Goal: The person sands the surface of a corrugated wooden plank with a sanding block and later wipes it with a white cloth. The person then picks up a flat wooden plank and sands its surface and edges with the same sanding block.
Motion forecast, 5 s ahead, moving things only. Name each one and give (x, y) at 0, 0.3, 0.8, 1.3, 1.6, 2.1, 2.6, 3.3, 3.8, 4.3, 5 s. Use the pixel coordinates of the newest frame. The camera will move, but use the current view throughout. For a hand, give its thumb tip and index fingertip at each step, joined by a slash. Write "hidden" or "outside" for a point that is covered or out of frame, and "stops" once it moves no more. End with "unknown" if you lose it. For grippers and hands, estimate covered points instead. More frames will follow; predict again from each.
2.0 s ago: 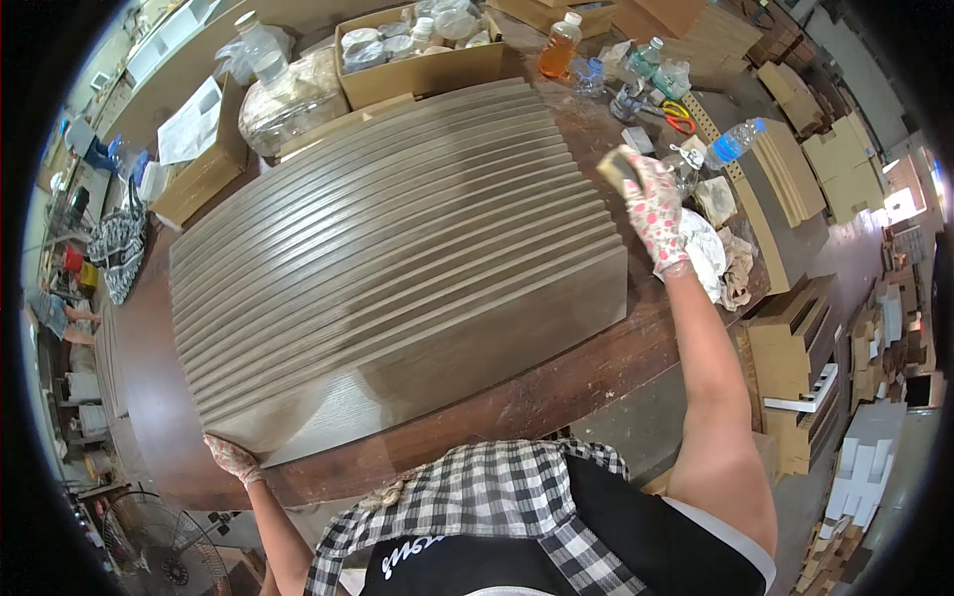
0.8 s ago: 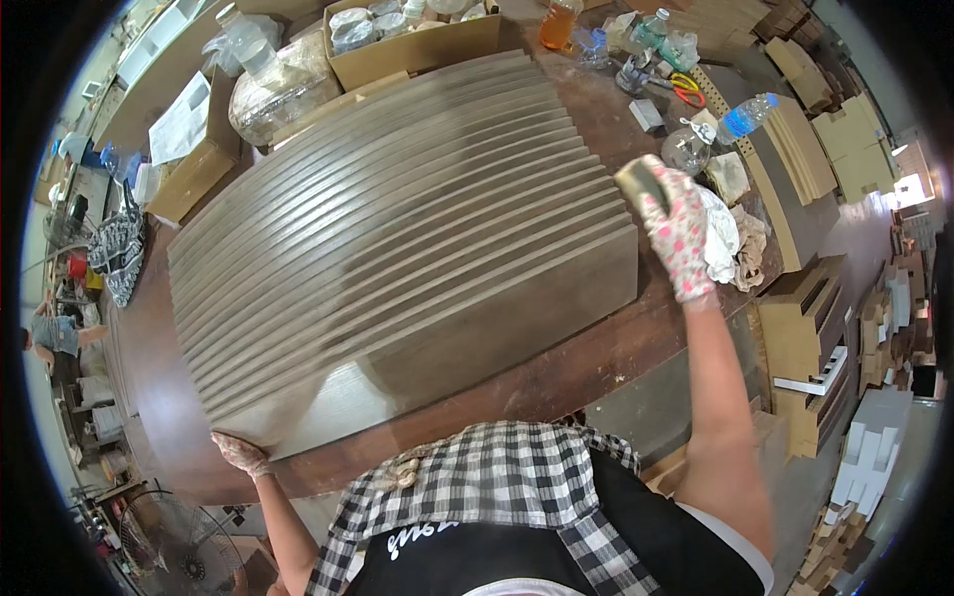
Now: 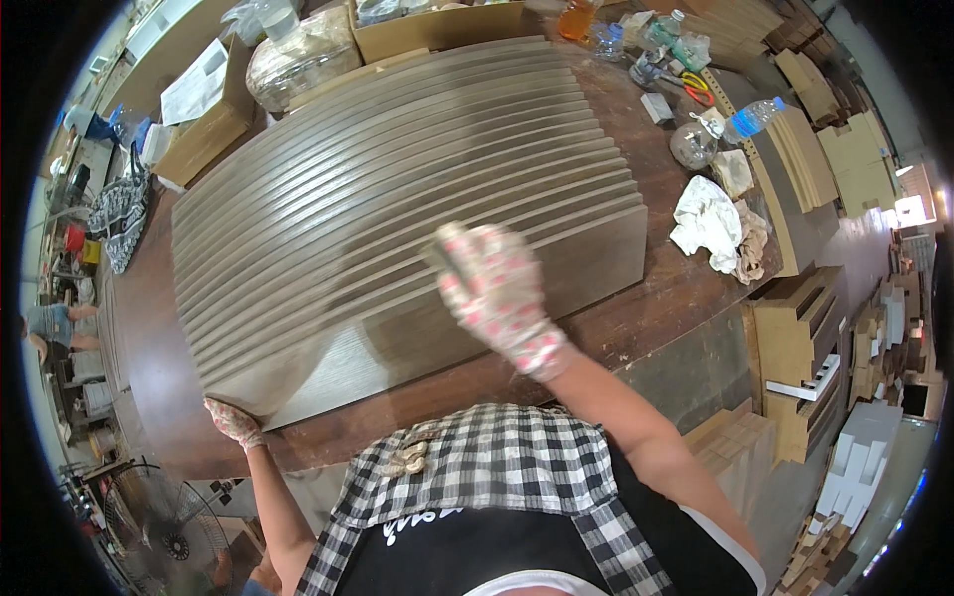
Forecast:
sanding block: (449, 258) (534, 224) (560, 212) (331, 311) (624, 196) (520, 234) (219, 367) (241, 358) (221, 355) (206, 357) (206, 319)
left hand: (216, 399)/(204, 393) (216, 400)/(205, 393) (220, 397)/(216, 391) (226, 392)/(218, 385) (219, 397)/(207, 391) (224, 400)/(213, 393) (254, 383)/(218, 367) (274, 379)/(236, 353) (277, 376)/(237, 352) (279, 383)/(240, 357) (279, 387)/(242, 359)
right hand: (450, 274)/(457, 232) (535, 233)/(545, 208) (555, 218)/(568, 182) (343, 333)/(317, 296) (634, 208)/(635, 178) (518, 243)/(527, 201) (233, 377)/(209, 343) (251, 368)/(227, 333) (230, 362)/(206, 332) (214, 362)/(193, 336) (210, 327)/(195, 294)

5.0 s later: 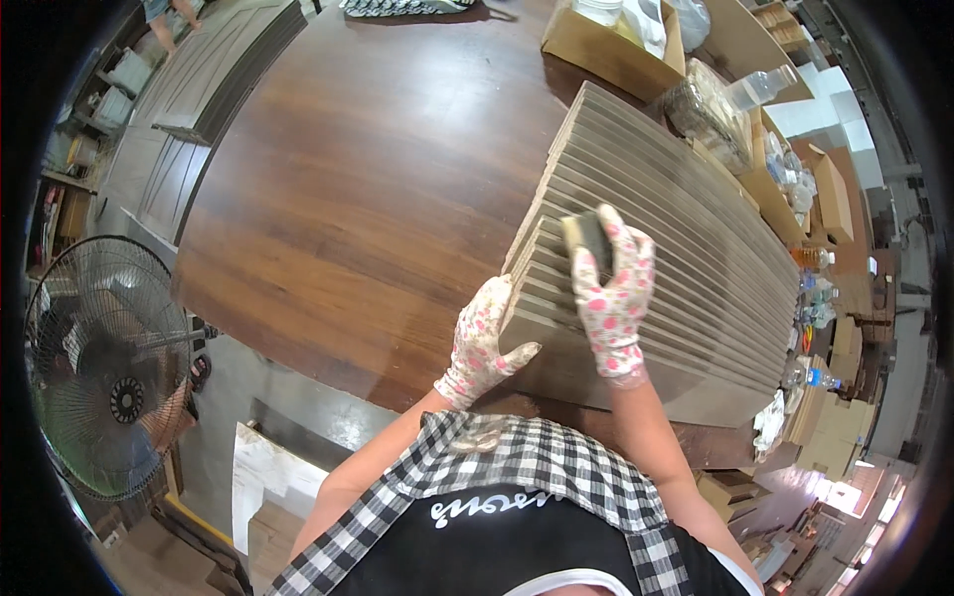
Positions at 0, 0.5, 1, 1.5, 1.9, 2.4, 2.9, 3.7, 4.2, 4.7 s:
sanding block: (587, 241) (629, 229) (514, 183) (690, 258) (485, 175) (728, 295) (734, 307) (606, 318) (756, 372) (763, 378)
left hand: (536, 345)/(509, 282) (536, 347)/(510, 286) (526, 346)/(499, 283) (530, 341)/(502, 280) (526, 341)/(498, 276) (527, 327)/(501, 269) (517, 321)/(497, 267) (518, 313)/(499, 262) (496, 304)/(476, 256) (405, 282)/(385, 256)
right hand: (579, 250)/(604, 210) (622, 237)/(649, 201) (497, 200)/(513, 153) (685, 261)/(711, 244) (468, 186)/(484, 138) (725, 288)/(740, 278) (731, 304)/(744, 293) (589, 310)/(600, 279) (747, 370)/(762, 359) (749, 367)/(756, 361)

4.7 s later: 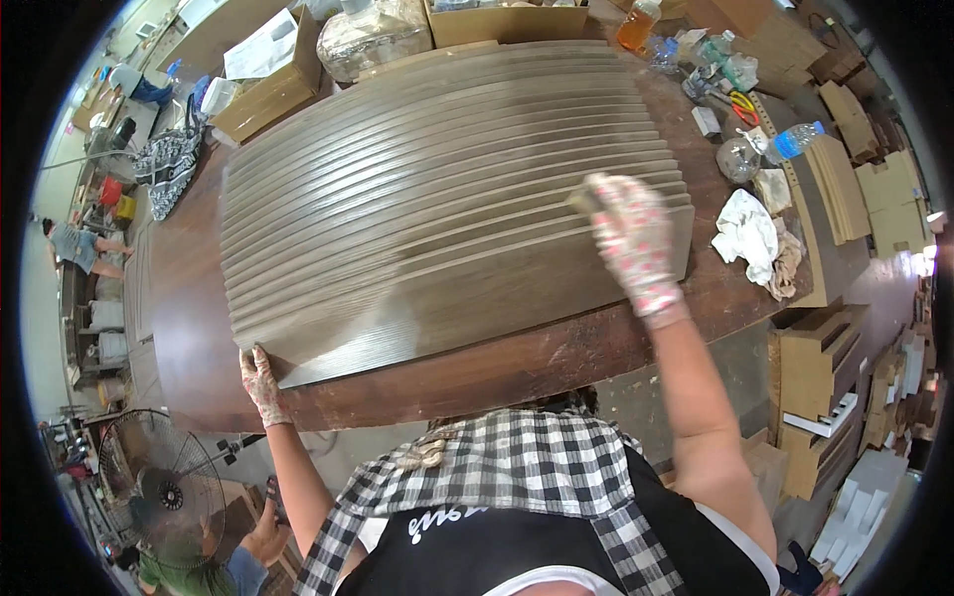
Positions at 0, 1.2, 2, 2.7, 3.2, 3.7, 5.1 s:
sanding block: (586, 201) (574, 238) (667, 206) (791, 197) (777, 191) stops
white cloth: (747, 234) (747, 234) (747, 234) (747, 234) (744, 230) (524, 242) (415, 197)
left hand: (255, 347)/(247, 338) (257, 351)/(258, 345) (255, 347)/(251, 344) (218, 375)/(215, 373) (232, 374)/(223, 374) (272, 351)/(258, 347) (278, 374)/(261, 366)
right hand: (586, 201)/(596, 185) (588, 259)/(582, 220) (676, 226)/(682, 191) (784, 202)/(799, 195) (750, 235)/(762, 222) (515, 241)/(535, 193) (428, 165)/(406, 140)

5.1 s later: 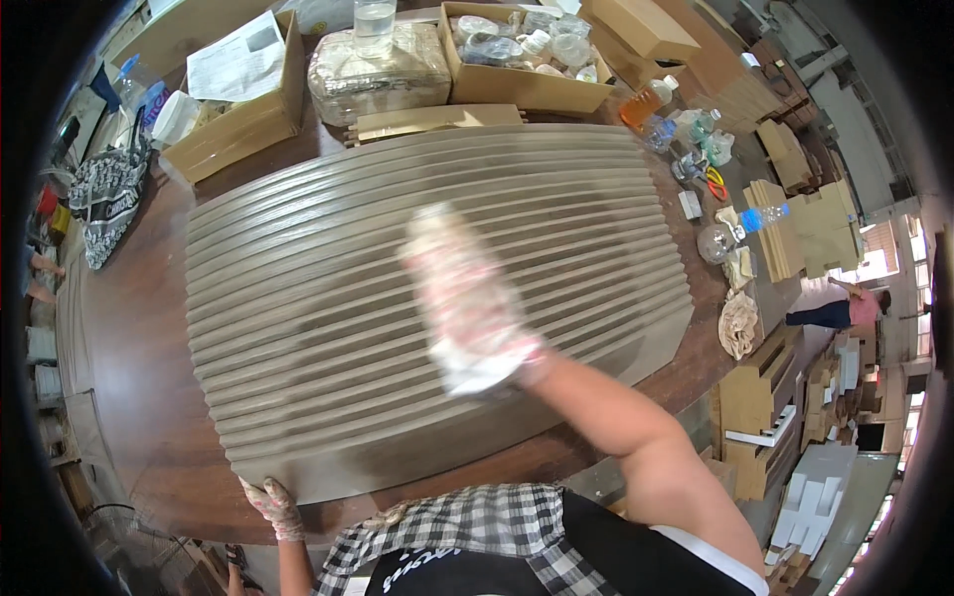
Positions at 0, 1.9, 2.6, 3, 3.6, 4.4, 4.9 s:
white cloth: (459, 320) (599, 154) (161, 332) (487, 208) (178, 449) (200, 406) (237, 272)
left hand: (263, 477)/(234, 461) (288, 490)/(261, 467) (297, 472)/(268, 443) (289, 468)/(262, 437) (303, 453)/(263, 431) stops
right hand: (466, 277)/(431, 238) (594, 156)/(597, 138) (170, 281)/(142, 268) (516, 248)/(509, 211) (181, 390)/(168, 388) (233, 415)/(197, 412) (223, 307)/(223, 299)

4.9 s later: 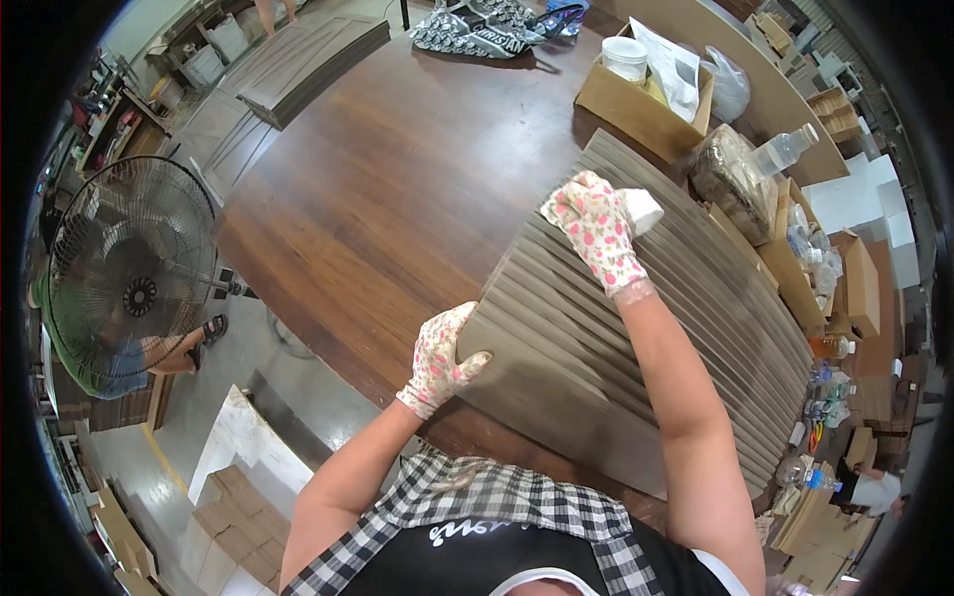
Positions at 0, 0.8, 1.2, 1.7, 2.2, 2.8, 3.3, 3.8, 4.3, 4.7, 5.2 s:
white cloth: (619, 209) (601, 200) (605, 197) (625, 212) (617, 209) (618, 204) (632, 213) (601, 187) (626, 200) (639, 209) (631, 192)
left hand: (491, 355)/(472, 308) (487, 361)/(471, 311) (484, 359)/(465, 310) (490, 363)/(472, 312) stops
right hand: (555, 206)/(558, 201) (533, 201)/(541, 205) (550, 192)/(560, 196) (558, 200)/(565, 204) (554, 205)/(564, 212) (560, 196)/(568, 201) (566, 194)/(577, 200) (544, 177)/(550, 174) (564, 194)/(570, 198) (577, 197)/(585, 203) (576, 181)/(579, 182)

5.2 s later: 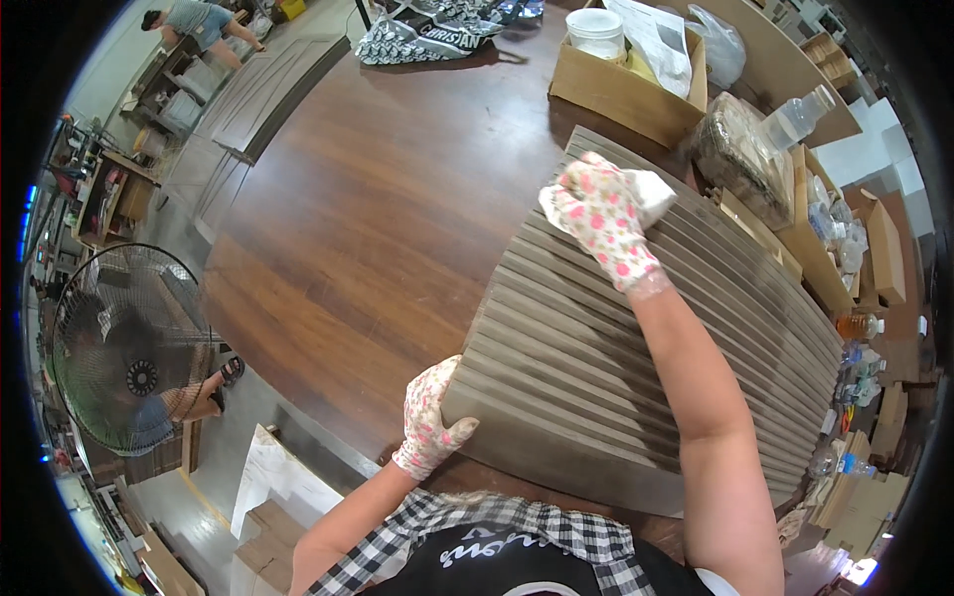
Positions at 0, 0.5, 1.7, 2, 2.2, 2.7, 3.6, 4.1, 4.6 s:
white cloth: (626, 195) (613, 190) (652, 195) (620, 173) (634, 172) (639, 161) (643, 171) (679, 155) (652, 142)
right hand: (560, 192)/(564, 192) (554, 195)/(561, 195) (587, 180)/(591, 178) (558, 175)/(562, 173) (560, 172)/(565, 169) (572, 156)/(576, 152) (581, 160)/(585, 161) (620, 134)/(626, 128) (586, 151)/(586, 147)

